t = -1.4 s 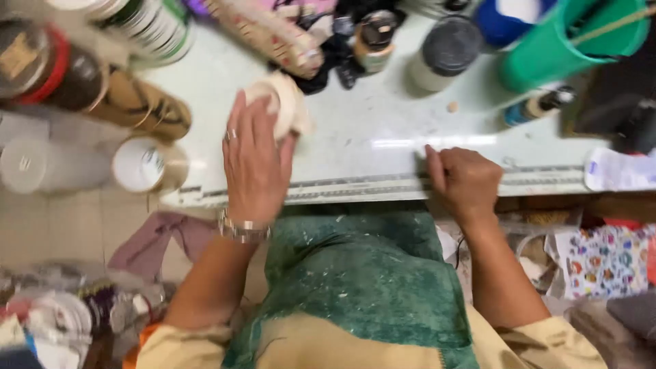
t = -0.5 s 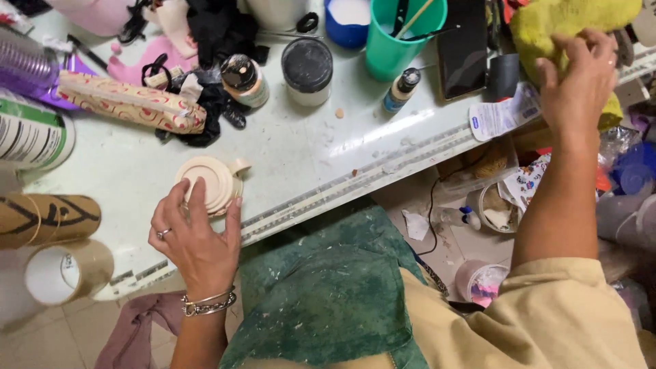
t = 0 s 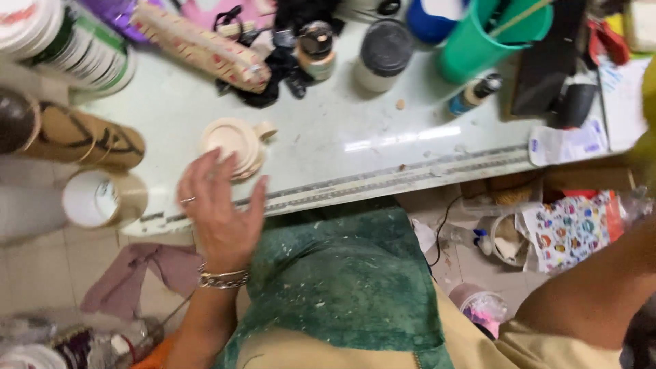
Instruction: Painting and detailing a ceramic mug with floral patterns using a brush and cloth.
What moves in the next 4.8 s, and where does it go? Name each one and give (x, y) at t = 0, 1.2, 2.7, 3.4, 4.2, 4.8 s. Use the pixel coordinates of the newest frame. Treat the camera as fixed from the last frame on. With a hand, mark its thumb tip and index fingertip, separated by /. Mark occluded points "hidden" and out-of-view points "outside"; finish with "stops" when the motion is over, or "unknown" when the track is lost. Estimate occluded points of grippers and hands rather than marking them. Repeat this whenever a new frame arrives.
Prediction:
wooden-handled paintbrush: (518, 18) (518, 18) (533, 9) (534, 9) (542, 12) (521, 3)
left hand: (269, 177)/(240, 155) (295, 166)/(302, 168) (307, 178)/(289, 143) (310, 177)/(294, 149) (307, 174)/(297, 192) (312, 180)/(310, 156)

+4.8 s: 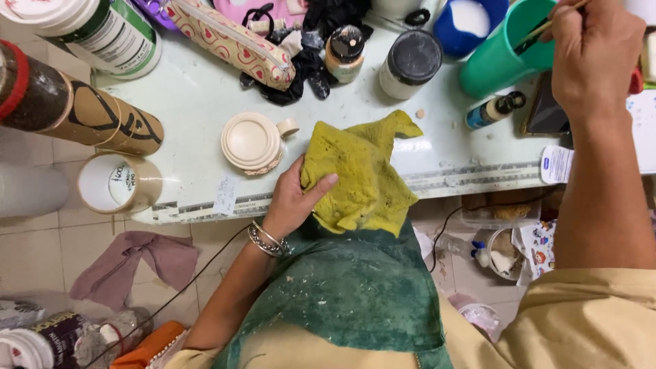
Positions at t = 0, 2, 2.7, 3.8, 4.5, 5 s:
wooden-handled paintbrush: (548, 25) (521, 66) (373, 199) (372, 222) (380, 236) (398, 231)
left hand: (334, 179)/(331, 155) (333, 179)/(326, 167) (310, 171)/(322, 169) (334, 173)/(334, 167) (333, 179)/(338, 176) (356, 185)/(356, 176)
right hand: (574, 7)/(557, 19) (563, 163)/(577, 162) (387, 243)/(390, 240) (377, 245)/(381, 244) (373, 230)/(376, 221) (388, 228)/(392, 218)

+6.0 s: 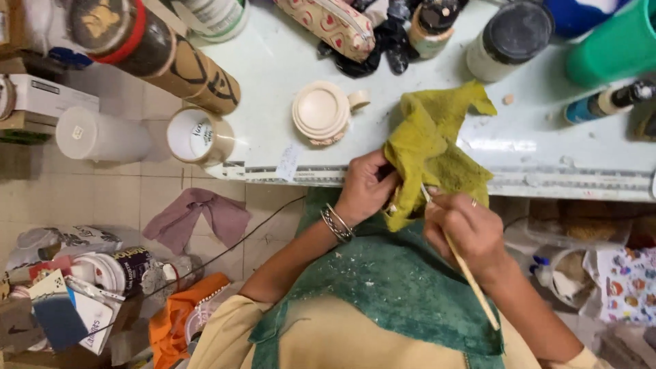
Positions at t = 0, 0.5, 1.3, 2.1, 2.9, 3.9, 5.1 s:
cream ceramic mug with floral relief: (322, 113) (322, 113) (322, 113) (322, 113) (400, 135) (430, 140) (430, 140)
yellow-green cloth: (436, 149) (419, 154) (430, 183) (69, 354) (285, 96) (292, 109) (292, 109)
wooden-handled paintbrush: (458, 256) (483, 208) (532, 248) (400, 192) (451, 133) (512, 89) (395, 200)
translucent jar with black lid: (509, 39) (509, 39) (509, 39) (509, 39) (509, 39) (518, 58) (364, 243)
left hand: (410, 170)/(413, 160) (408, 170)/(416, 164) (413, 202)/(401, 211) outside/(345, 315) (282, 98)/(255, 67) (349, 162)/(326, 119) (403, 244)/(407, 235)
right hand: (422, 214)/(428, 218) (467, 200)/(476, 199) (486, 234)/(493, 232) (355, 167)/(367, 126) (403, 168)/(430, 142) (483, 70)/(535, 33) (374, 188)/(376, 210)

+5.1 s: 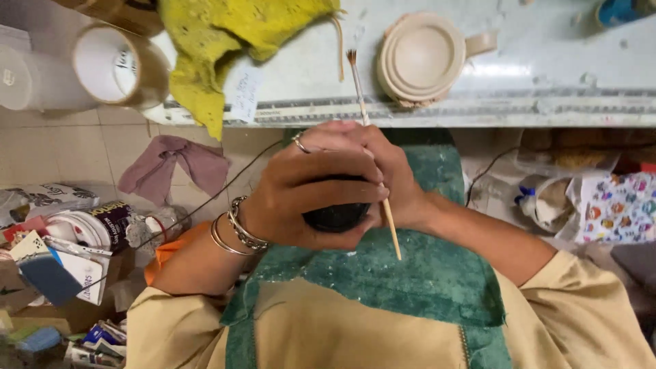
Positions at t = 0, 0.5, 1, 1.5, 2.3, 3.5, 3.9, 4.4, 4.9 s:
yellow-green cloth: (236, 36) (236, 36) (236, 36) (236, 36) (236, 36) (226, 73) (303, 216) (393, 205) (461, 188)
wooden-handled paintbrush: (373, 149) (407, 122) (445, 122) (434, 148) outside (463, 90) stops
translucent jar with black lid: (338, 201) (339, 193) (373, 200) (379, 203) outside outside stops
left hand: (378, 210)/(381, 200) (368, 183)/(361, 173) (411, 209)/(412, 184) (411, 222)/(420, 202) (329, 110)/(312, 82) (101, 65)/(83, 35) (230, 251)/(230, 242) (395, 198)/(388, 202) (466, 189)/(451, 175)
right hand: (347, 137)/(349, 164) (360, 152)/(351, 134) (374, 186)/(399, 148) (373, 206)/(365, 142) (447, 2)/outside (521, 71)/(548, 27) (571, 128)/(596, 109) outside (571, 183)/(583, 169)

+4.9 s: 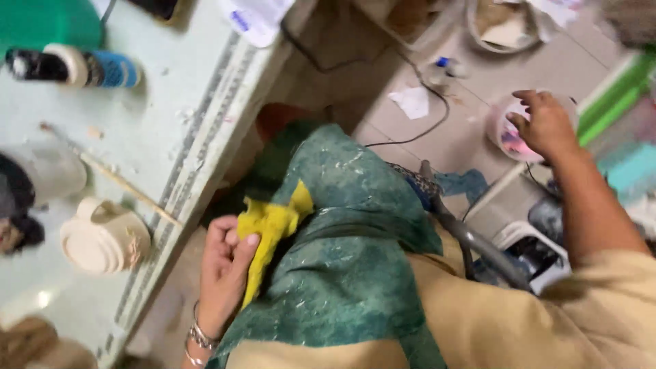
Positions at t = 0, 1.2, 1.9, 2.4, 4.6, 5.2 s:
yellow-green cloth: (269, 231) (191, 278) (117, 310) (122, 293) (107, 311) (150, 314)
clear spray bottle with blue nozzle: (439, 77) hidden outside (157, 343) hidden hidden
left hand: (253, 237)/(245, 228) (182, 314)/(173, 273) (125, 335)/(91, 313) (130, 321)/(97, 300) (100, 345)/(93, 309) (107, 340)/(98, 328)

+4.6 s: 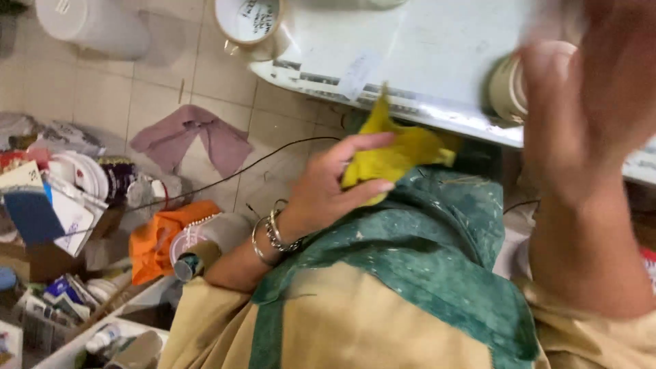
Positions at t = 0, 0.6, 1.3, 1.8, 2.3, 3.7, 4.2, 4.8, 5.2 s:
cream ceramic mug with floral relief: (515, 84) (515, 84) (515, 84) (552, 83) (539, 128) (528, 115) (528, 111) (545, 108) (529, 125)
yellow-green cloth: (393, 152) (494, 203) (547, 228) (550, 222) (527, 188) (506, 186) (508, 182) (548, 179) (566, 174)
left hand: (389, 184)/(390, 138) (480, 201)/(487, 184) (525, 202)/(528, 175) (551, 134)/(583, 33) (488, 148)/(597, 106) (517, 168)/(568, 77) (518, 158)/(566, 68) (534, 161)/(572, 57) (527, 159)/(531, 103)

